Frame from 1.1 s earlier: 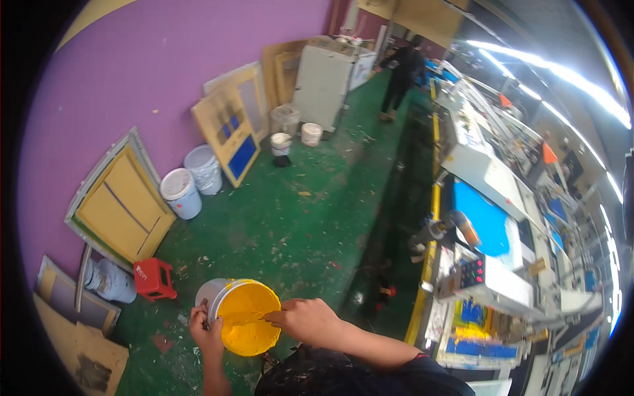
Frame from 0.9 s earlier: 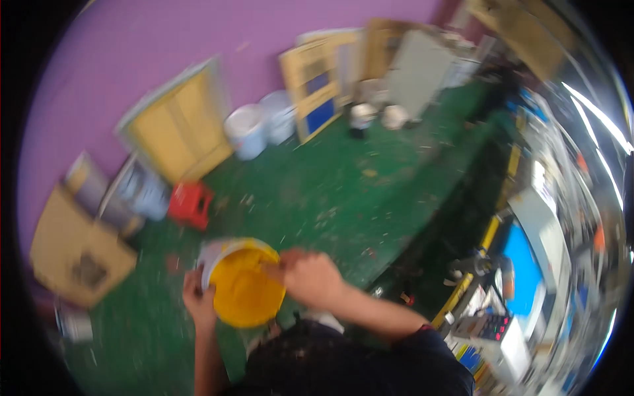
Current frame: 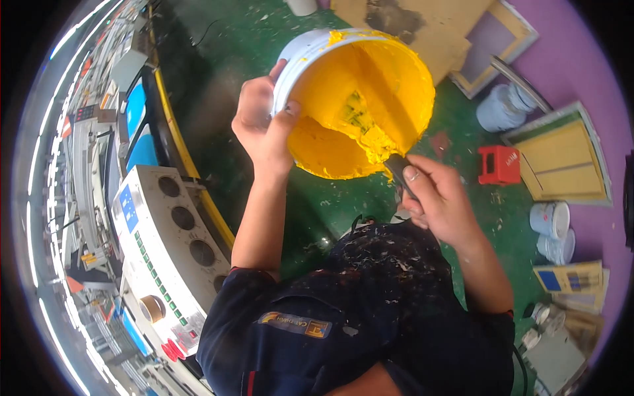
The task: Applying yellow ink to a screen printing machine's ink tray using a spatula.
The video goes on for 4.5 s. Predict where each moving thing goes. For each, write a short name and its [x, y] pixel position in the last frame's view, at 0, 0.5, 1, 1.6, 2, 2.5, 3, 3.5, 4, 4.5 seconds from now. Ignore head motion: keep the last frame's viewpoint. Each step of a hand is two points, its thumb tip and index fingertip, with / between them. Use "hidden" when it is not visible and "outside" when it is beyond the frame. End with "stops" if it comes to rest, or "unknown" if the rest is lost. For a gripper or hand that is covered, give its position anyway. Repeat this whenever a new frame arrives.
white bucket of yellow ink: [355, 104] [216, 6] outside outside outside outside outside outside outside outside
black-handled spatula: [381, 148] [246, 5] outside outside outside outside outside outside outside outside
left hand: [292, 104]/[286, 111] [184, 20]/[183, 29] outside outside outside outside outside outside outside outside
right hand: [409, 172]/[398, 180] [264, 3]/[262, 1] outside outside outside outside outside outside outside outside

